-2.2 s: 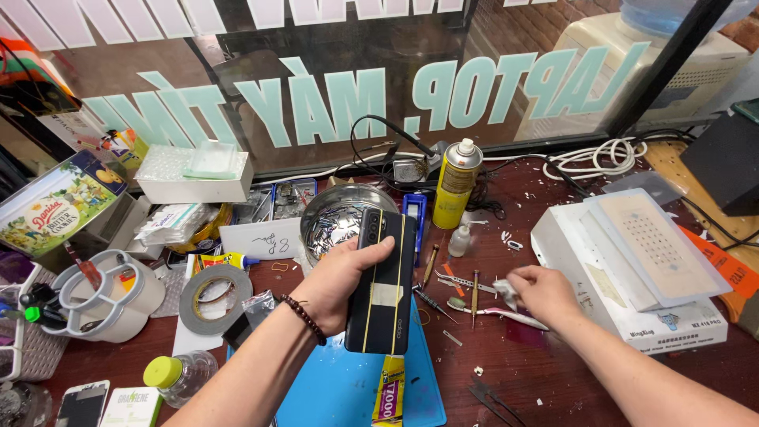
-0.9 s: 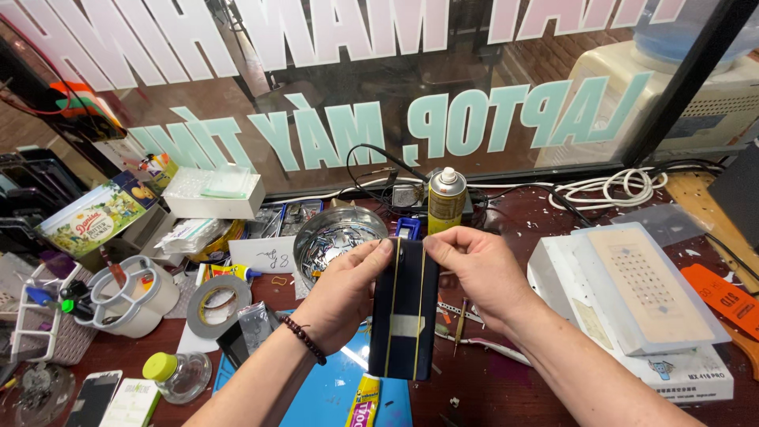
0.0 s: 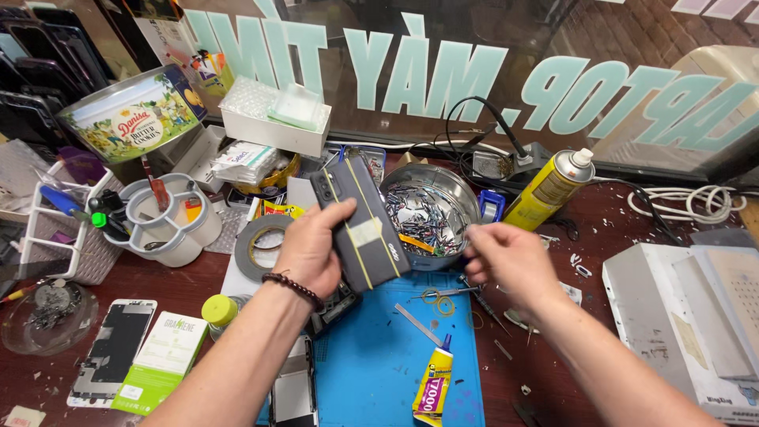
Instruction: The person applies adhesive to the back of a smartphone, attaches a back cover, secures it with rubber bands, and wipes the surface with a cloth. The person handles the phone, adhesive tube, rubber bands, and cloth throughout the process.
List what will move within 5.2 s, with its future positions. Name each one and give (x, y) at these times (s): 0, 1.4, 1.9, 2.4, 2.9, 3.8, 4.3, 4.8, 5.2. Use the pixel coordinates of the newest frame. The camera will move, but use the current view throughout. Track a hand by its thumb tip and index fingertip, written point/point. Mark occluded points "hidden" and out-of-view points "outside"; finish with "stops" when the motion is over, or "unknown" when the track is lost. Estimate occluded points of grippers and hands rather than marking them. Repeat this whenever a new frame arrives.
dark smartphone: (359, 222) (432, 290) (542, 297) (554, 297) (550, 270) (506, 217) (525, 231) (500, 230) (426, 249)
yellow rubber band: (445, 305) (463, 308) (557, 202) (575, 196) (600, 226) (495, 219) (500, 222) (482, 223) (422, 251)
left hand: (350, 203)/(357, 199) (432, 244)/(457, 260) (563, 244)/(572, 253) (588, 230)/(558, 187) (568, 192)/(564, 194) (472, 154)/(496, 165) (475, 178)/(496, 177) (452, 174)/(483, 183) (394, 215)/(409, 212)
right hand: (468, 234)/(461, 245) (468, 298)/(470, 297) (569, 198)/(559, 199) (586, 198)/(570, 204) (597, 219)/(591, 214) (563, 251)/(532, 258) (580, 271)/(573, 249) (559, 252)/(547, 266) (522, 262)/(521, 272)

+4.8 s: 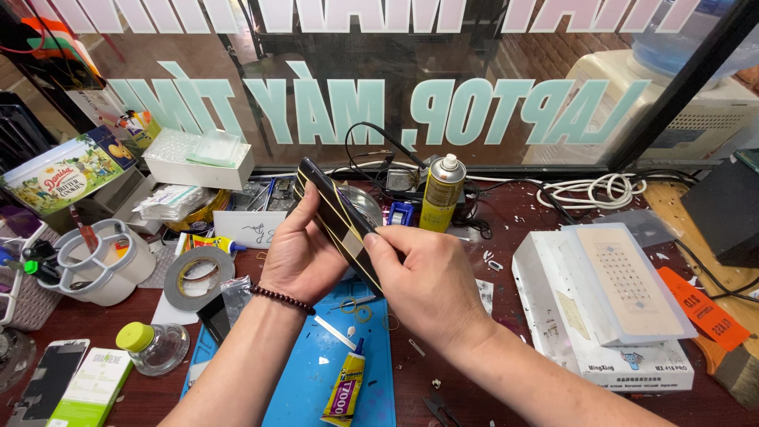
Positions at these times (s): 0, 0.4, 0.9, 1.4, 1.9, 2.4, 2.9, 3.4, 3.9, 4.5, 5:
dark smartphone: (344, 228) (332, 259) (290, 276) (283, 285) (301, 297) (358, 303) (356, 282) (353, 228) (398, 266) (394, 253) (401, 267)
yellow rubber band: (338, 225) (329, 262) (286, 279) (279, 288) (295, 300) (358, 306) (356, 287) (348, 232) (390, 269) (387, 257) (394, 270)
yellow rubber band: (363, 314) (363, 314) (363, 314) (363, 314) (371, 303) (358, 226) (370, 244) (359, 228) (408, 264) (404, 252) (410, 266)
left hand: (307, 186)/(337, 191) (297, 232)/(314, 228) (258, 250)/(273, 244) (253, 256)/(270, 252) (270, 254)/(289, 253) (361, 259)/(353, 227) (350, 227)/(357, 219) (326, 191)/(347, 190) (376, 201)/(391, 201) (362, 198)/(377, 200) (365, 205)/(383, 204)
right hand: (375, 238)/(378, 253) (424, 262)/(430, 272) (388, 321)/(388, 317) (375, 317)/(379, 314) (381, 295)/(383, 295) (366, 212)/(369, 213) (381, 243)/(379, 250) (401, 245)/(374, 241) (416, 185)/(398, 180) (406, 204)/(400, 215) (415, 203)/(404, 224)

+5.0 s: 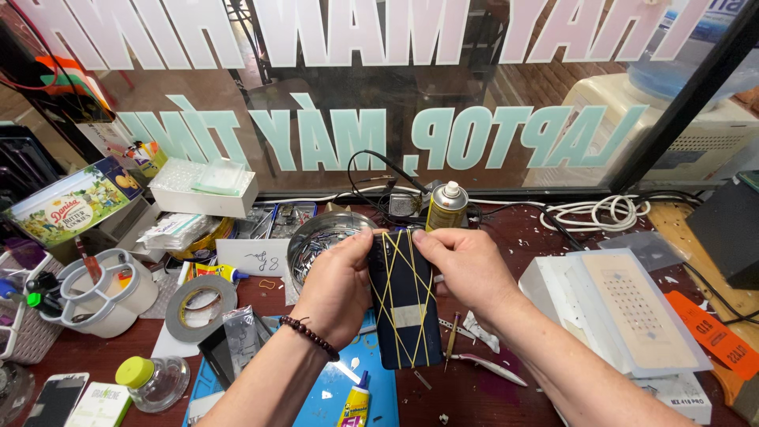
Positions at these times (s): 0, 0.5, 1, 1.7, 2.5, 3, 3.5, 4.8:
dark smartphone: (404, 299) (417, 298) (424, 271) (413, 253) (386, 285) (352, 271) (341, 297) (386, 298)
yellow rubber band: (397, 302) (409, 300) (416, 273) (409, 256) (386, 285) (352, 268) (337, 293) (376, 293)
yellow rubber band: (414, 298) (426, 296) (432, 269) (420, 251) (392, 284) (357, 270) (344, 294) (384, 288)
left hand: (368, 237)/(386, 235) (387, 240)/(399, 242) (404, 262)/(414, 264) (403, 295)/(413, 298) (362, 274)/(393, 283) (360, 279)/(360, 262) (353, 293)/(347, 277) (389, 289)/(388, 278)
right hand: (418, 234)/(407, 255) (426, 229)/(419, 252) (442, 237)/(425, 252) (440, 272)/(431, 294) (426, 306)/(410, 323) (384, 314)/(380, 321) (362, 340)/(370, 342) (402, 299)/(408, 308)

